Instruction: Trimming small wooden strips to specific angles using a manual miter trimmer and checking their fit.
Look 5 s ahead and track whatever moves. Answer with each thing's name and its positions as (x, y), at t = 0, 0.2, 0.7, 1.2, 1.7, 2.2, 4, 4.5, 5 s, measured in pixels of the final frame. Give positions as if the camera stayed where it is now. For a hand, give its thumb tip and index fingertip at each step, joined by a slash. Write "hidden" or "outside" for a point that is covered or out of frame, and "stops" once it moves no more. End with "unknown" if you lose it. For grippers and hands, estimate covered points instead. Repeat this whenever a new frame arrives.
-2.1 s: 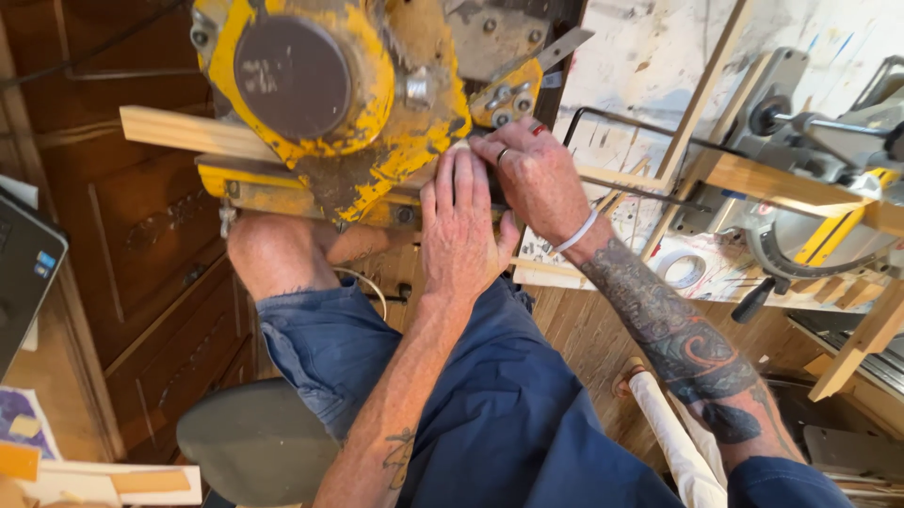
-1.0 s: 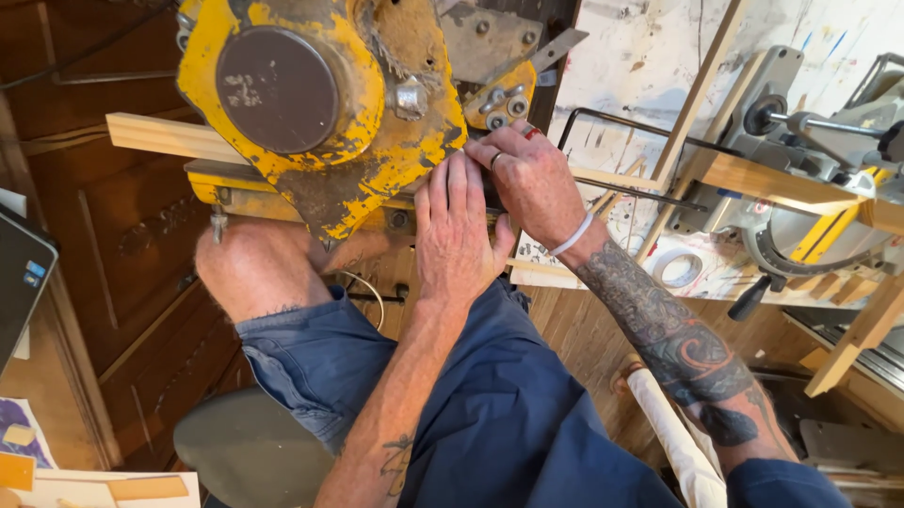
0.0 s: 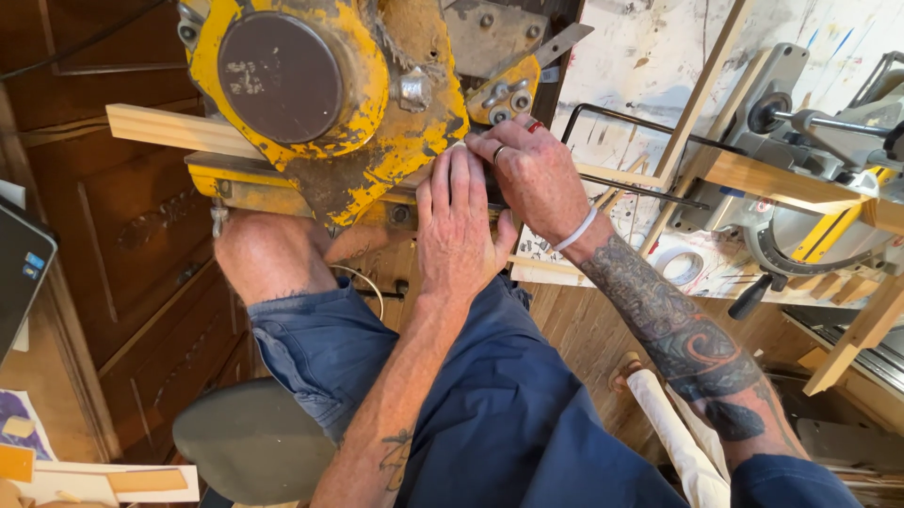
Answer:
L-shaped wooden frame piece: (660, 182) (659, 181) (659, 184) (661, 186) (736, 240) (745, 350) hidden hidden outside
L-shaped wooden frame piece: (654, 236) (654, 236) (654, 236) (654, 236) (654, 236) (654, 236) (630, 283) (627, 288) (591, 315)
small wooden block: hidden hidden hidden hidden (517, 275) (557, 385) hidden hidden hidden
left hand: (505, 216)/(475, 154) (505, 216)/(475, 154) (506, 216)/(475, 154) (508, 215)/(490, 166) (527, 300)/(494, 261) (545, 378)/(527, 341) unknown
right hand: (483, 149)/(466, 145) (483, 150)/(467, 146) (487, 151)/(468, 144) (493, 151)/(473, 143) (559, 273)/(545, 280) (598, 398)/(589, 372) (640, 253)/(651, 257) (629, 262)/(636, 256) (590, 303)/(593, 291)

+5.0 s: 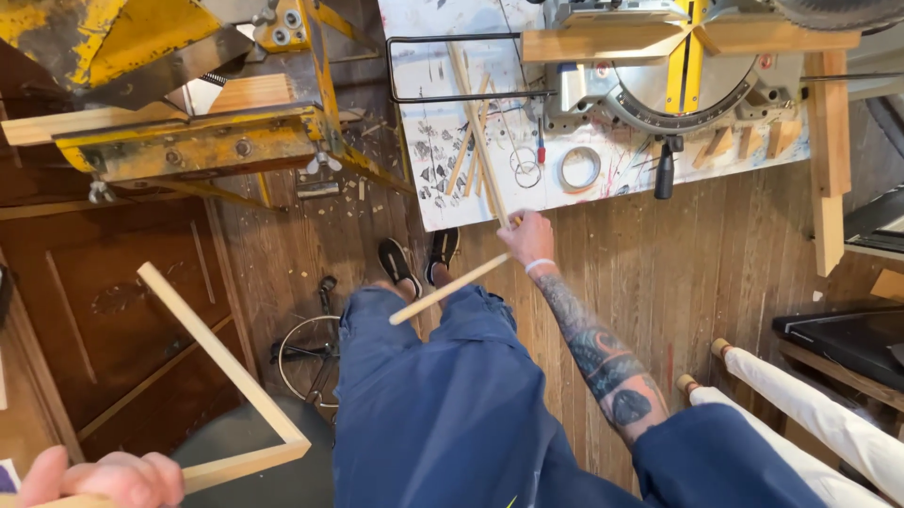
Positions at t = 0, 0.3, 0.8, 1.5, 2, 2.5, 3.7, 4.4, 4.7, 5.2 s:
L-shaped wooden frame piece: (297, 443) (315, 420) (499, 321) (504, 219) (483, 220) (515, 187) (505, 191) (544, 190) (522, 206) (419, 267)
L-shaped wooden frame piece: (506, 243) (493, 281) (557, 325) (478, 248) (468, 240) (495, 217) (515, 197) (532, 200) (524, 204) (501, 156)
small wooden block: hidden (510, 269) (595, 321) (505, 264) (502, 255) (526, 230) (534, 229) (530, 233) (522, 235) (525, 203)
left hand: outside/(62, 441) (135, 443)/(157, 383) (497, 401)/(508, 378) (501, 284)/(503, 265) (489, 282)/(492, 263) (521, 242)/(528, 216) (514, 229)/(527, 216) (530, 242)/(523, 224) (503, 255)/(494, 237) (406, 307)/(390, 288)
right hand: (505, 234)/(507, 225) (494, 280)/(497, 274) (567, 302)/(563, 303) (489, 247)/(490, 251) (483, 238)/(488, 244) (504, 212)/(517, 220) (507, 224)/(502, 211) (510, 222)/(504, 211) (507, 226)/(500, 214) (498, 139)/(499, 125)

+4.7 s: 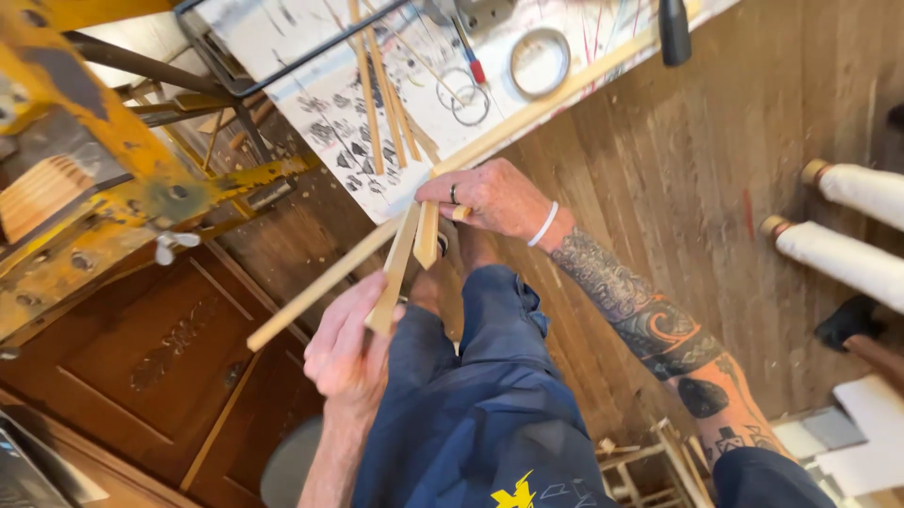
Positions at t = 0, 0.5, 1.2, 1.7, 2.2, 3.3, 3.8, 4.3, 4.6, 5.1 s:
L-shaped wooden frame piece: (410, 219) (286, 377) (178, 438) outside outside outside outside outside outside outside
L-shaped wooden frame piece: (449, 168) (401, 103) (441, 122) (430, 111) stops
small wooden block: (460, 213) (460, 154) (459, 85) (167, 458) outside outside outside outside outside outside
left hand: (402, 304)/(379, 287) (289, 434)/(254, 425) outside outside outside outside outside outside outside (78, 270)/(61, 254)
right hand: (436, 208)/(421, 198) (386, 82)/(381, 58) (451, 88)/(454, 74) (183, 466)/(159, 438) outside outside outside outside outside outside

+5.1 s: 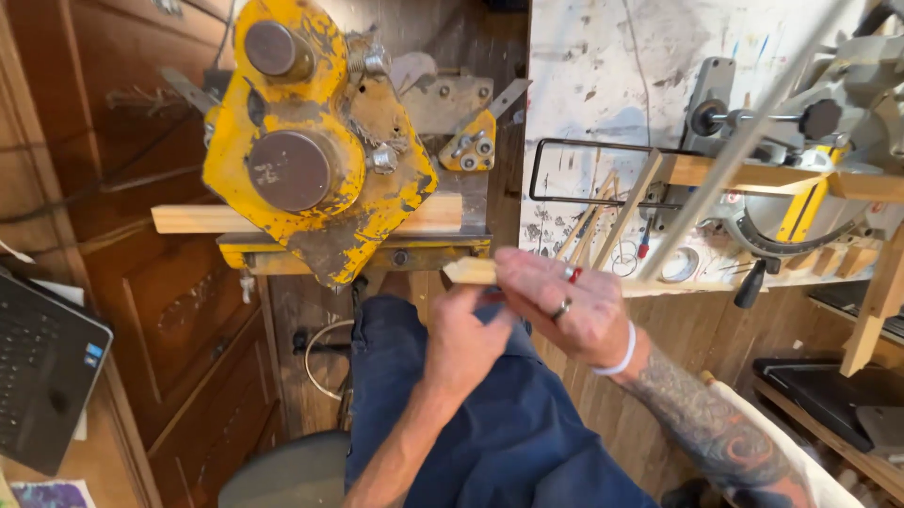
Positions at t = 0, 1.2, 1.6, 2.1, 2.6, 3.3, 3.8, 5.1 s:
L-shaped wooden frame piece: (664, 247) (621, 159) (623, 159) (619, 156) (613, 168) (612, 179) stops
left hand: (520, 298)/(516, 283) (490, 234)/(462, 184) (492, 236)/(461, 188) (493, 235)/(460, 185) (494, 243)/(454, 191) (491, 244)/(456, 206) (488, 243)/(454, 198) (488, 241)/(452, 194)
right hand: (511, 273)/(496, 267) (474, 179)/(447, 172) (469, 178)/(447, 172) (469, 174)/(447, 173) (470, 182)/(442, 178) (455, 186)/(443, 190) (458, 184)/(443, 182) (462, 183)/(440, 182)

